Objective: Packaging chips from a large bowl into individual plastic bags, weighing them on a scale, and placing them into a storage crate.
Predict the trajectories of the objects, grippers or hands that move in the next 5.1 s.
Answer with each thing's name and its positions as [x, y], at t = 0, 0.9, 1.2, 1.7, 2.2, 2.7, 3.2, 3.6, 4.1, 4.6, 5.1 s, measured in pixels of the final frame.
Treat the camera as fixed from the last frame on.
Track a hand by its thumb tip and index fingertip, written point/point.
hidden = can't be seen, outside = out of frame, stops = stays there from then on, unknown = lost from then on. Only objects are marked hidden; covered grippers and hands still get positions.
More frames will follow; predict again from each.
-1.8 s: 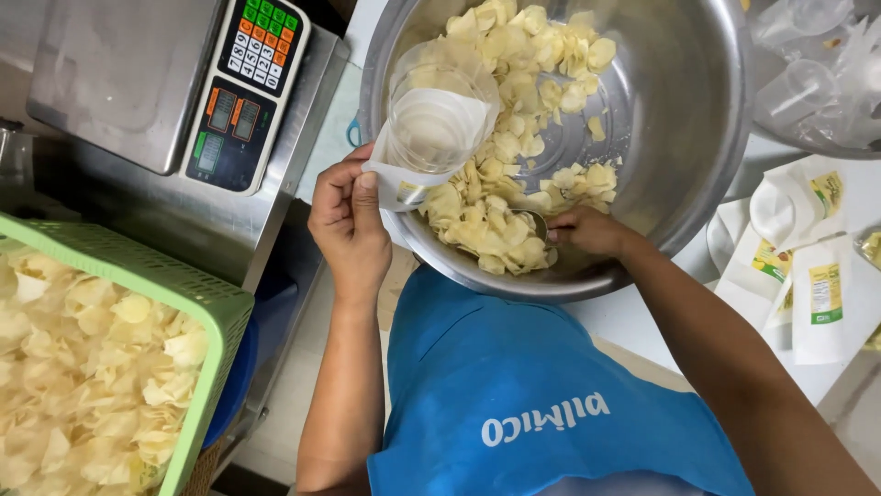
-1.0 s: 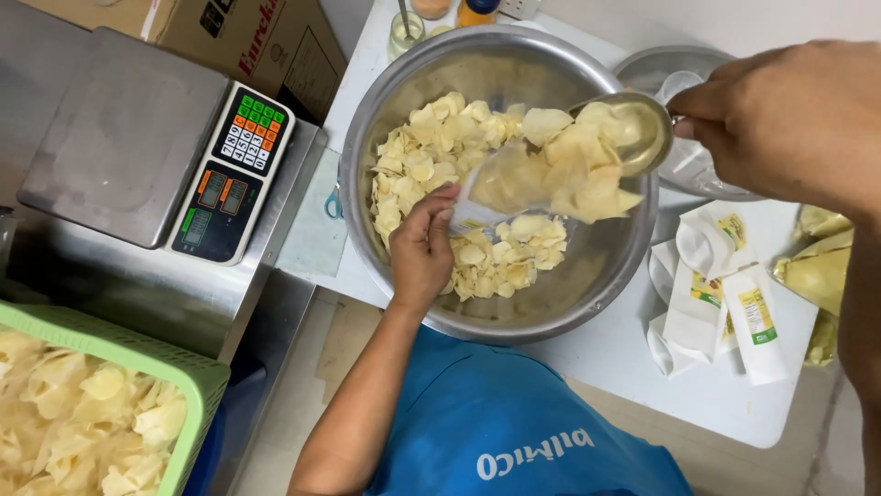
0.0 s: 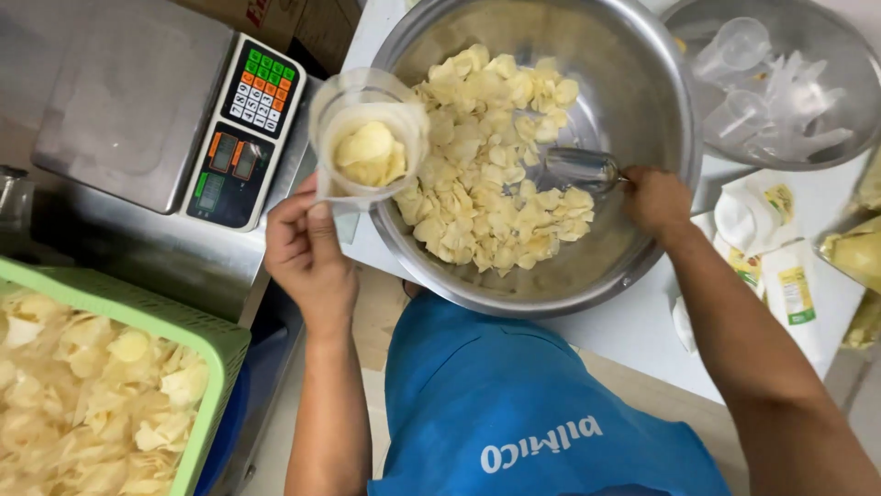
white stand-up pouch with yellow-green label: [363, 163] [327, 177] [334, 168] [323, 154] [327, 163] [415, 150] [484, 158] [485, 149] [404, 196] [358, 202] [357, 192]
clear plastic bottle funnel: [368, 131] [322, 171] [329, 168] [315, 156] [329, 158] [455, 122] [528, 125] [535, 117] [443, 174] [381, 190] [473, 70]
metal scoop: [578, 168] [548, 111] [495, 105] [550, 65] [461, 192] [637, 115] [638, 69] [681, 30] [436, 58] [287, 80] outside
left hand: [318, 202]/[318, 199] [278, 220]/[273, 220] [282, 205]/[273, 201] [281, 199]/[272, 198] [278, 201]/[282, 204] [360, 175]/[366, 165] [444, 166]/[454, 162] [448, 169]/[457, 166] [350, 208]/[358, 199] [304, 229]/[311, 215] [291, 215]/[300, 204]
right hand: [629, 183]/[622, 173] [594, 124]/[584, 119] [560, 112]/[542, 115] [590, 76]/[583, 68] [482, 174]/[476, 183] [689, 113]/[669, 100] [760, 30]/[759, 49] [819, 25]/outside [474, 156]/[509, 174] [400, 143]/[431, 169] [540, 28]/[567, 62]

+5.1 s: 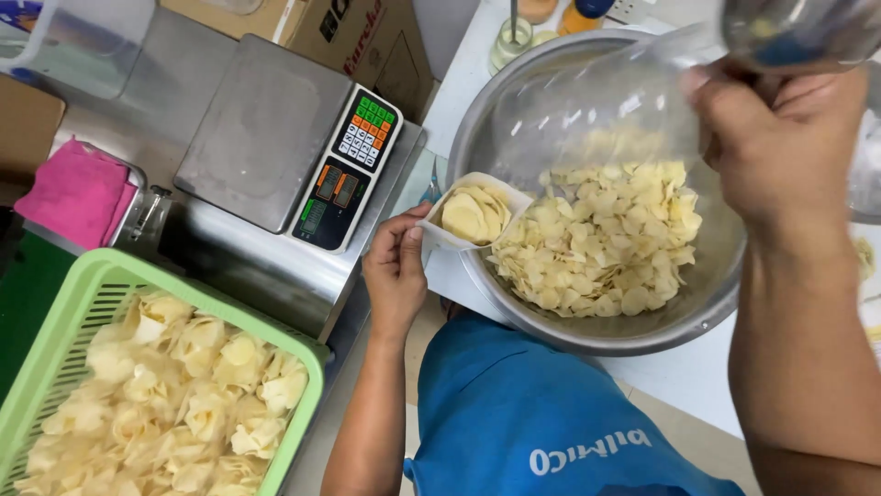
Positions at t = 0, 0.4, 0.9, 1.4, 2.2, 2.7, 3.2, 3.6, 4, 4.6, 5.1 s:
white stand-up pouch with yellow-green label: [475, 214] [478, 202] [478, 224] [493, 205] [464, 184] [195, 75] [192, 95] [194, 96] [194, 96] [369, 35] [528, 136]
clear plastic bottle funnel: [606, 110] [463, 104] [466, 106] [466, 118] [475, 117] [630, 195] [668, 221] [666, 223] [664, 226] [651, 234] [671, 246]
metal scoop: [796, 30] [555, 63] [565, 80] [543, 76] [553, 61] [728, 174] [739, 231] [734, 232] [734, 234] [757, 215] [782, 240]
left hand: [417, 230]/[425, 222] [426, 204]/[438, 203] [421, 223]/[433, 219] [448, 230]/[460, 221] [414, 192]/[420, 189] [143, 104]/[149, 116] [170, 132]/[101, 101] [164, 131]/[67, 99] [165, 114]/[93, 92] [299, 47]/[312, 39] [462, 129]/[486, 127]
right hand: [674, 77]/[703, 104] [526, 121]/[525, 134] [532, 123]/[534, 146] [525, 125]/[525, 136] [533, 133]/[531, 133] [678, 201]/[682, 232] [709, 236]/[709, 250] [710, 237]/[709, 250] [705, 241]/[704, 255] [697, 244]/[702, 276] [716, 270]/[717, 293]

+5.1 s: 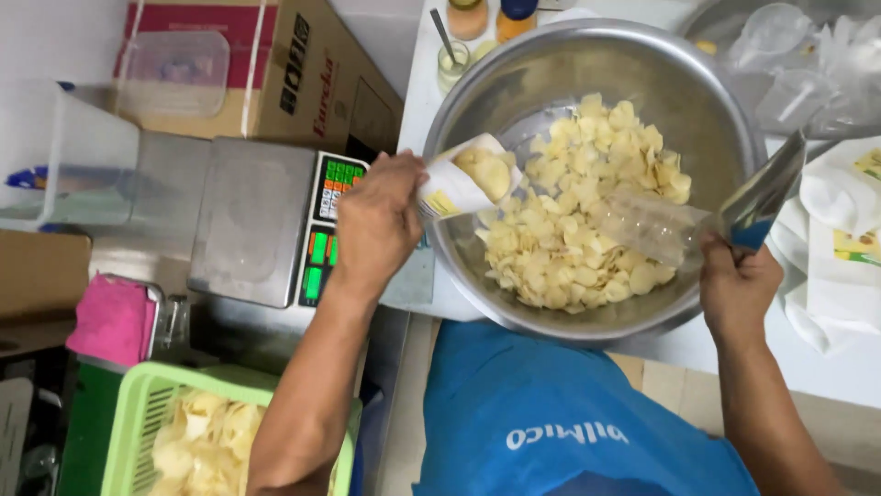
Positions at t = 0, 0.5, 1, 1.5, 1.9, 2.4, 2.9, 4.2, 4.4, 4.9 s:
white stand-up pouch with yellow-green label: [465, 179] [472, 206] [464, 206] [451, 202] [254, 200] [165, 208] [163, 212] [163, 212] [161, 207] [285, 205]
clear plastic bottle funnel: [654, 227] [581, 204] [617, 191] [496, 141] [610, 185] [645, 207] [655, 200] [657, 210] [649, 216] [566, 244]
metal scoop: [761, 196] [696, 126] [724, 120] [561, 82] [686, 149] [714, 195] [725, 204] [728, 215] [719, 206] [557, 196]
left hand: [401, 194]/[423, 185] [421, 216]/[457, 199] [413, 206]/[431, 199] [410, 220]/[412, 210] [210, 227]/[207, 224] [148, 245]/[125, 242] [131, 258]/[41, 264] [159, 245]/[103, 245] [152, 246]/[124, 241] [234, 222]/[243, 219]
right hand: [705, 240]/[712, 264] [651, 194]/[671, 230] [683, 185]/[707, 220] [564, 154]/[557, 150] [656, 180]/[664, 201] [690, 209]/[703, 239] [707, 204]/[712, 232] [709, 214]/[712, 240] [694, 217]/[699, 235] [607, 222]/[628, 230]

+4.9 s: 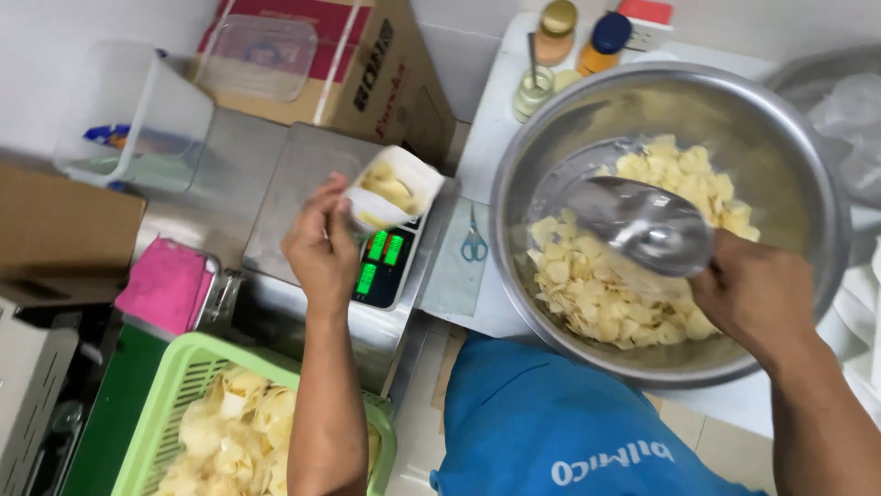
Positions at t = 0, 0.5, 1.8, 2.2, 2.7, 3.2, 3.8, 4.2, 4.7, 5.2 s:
white stand-up pouch with yellow-green label: [390, 193] [512, 240] [534, 227] [535, 227] [527, 232] [561, 221] [584, 217] [581, 225] [595, 229] [597, 225]
clear plastic bottle funnel: [647, 276] [710, 239] [751, 234] [766, 206] [746, 262] [733, 276] [747, 267] [733, 266] [714, 262] [757, 260]
metal scoop: [644, 226] [609, 252] [630, 254] [628, 246] [736, 195] [787, 214] outside [824, 202] [806, 234] outside
left hand: [337, 202]/[345, 201] [477, 238]/[491, 239] [479, 219]/[507, 225] [482, 218]/[506, 224] [459, 221]/[485, 223] [493, 214]/[519, 217] [533, 208]/[555, 209] [530, 214]/[549, 215] [537, 214]/[559, 218] [543, 216]/[550, 216]
right hand: [698, 260]/[719, 271] [751, 282]/[732, 282] [786, 292]/[751, 289] [801, 280]/[756, 276] [817, 231]/[839, 260] [802, 274]/[819, 295] [817, 260]/[835, 271] [795, 260]/[808, 279] [794, 270]/[814, 301] [842, 260]/[856, 299]

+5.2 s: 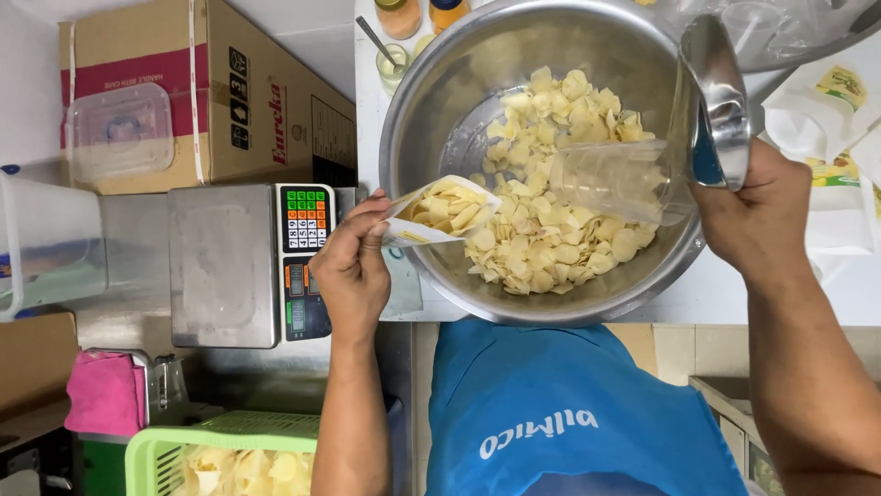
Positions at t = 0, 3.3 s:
white stand-up pouch with yellow-green label: [434, 212] [137, 227]
clear plastic bottle funnel: [619, 182] [686, 172]
left hand: [379, 222]/[388, 219] [111, 284]/[114, 281]
right hand: [690, 157]/[711, 191] [730, 168]/[729, 179]

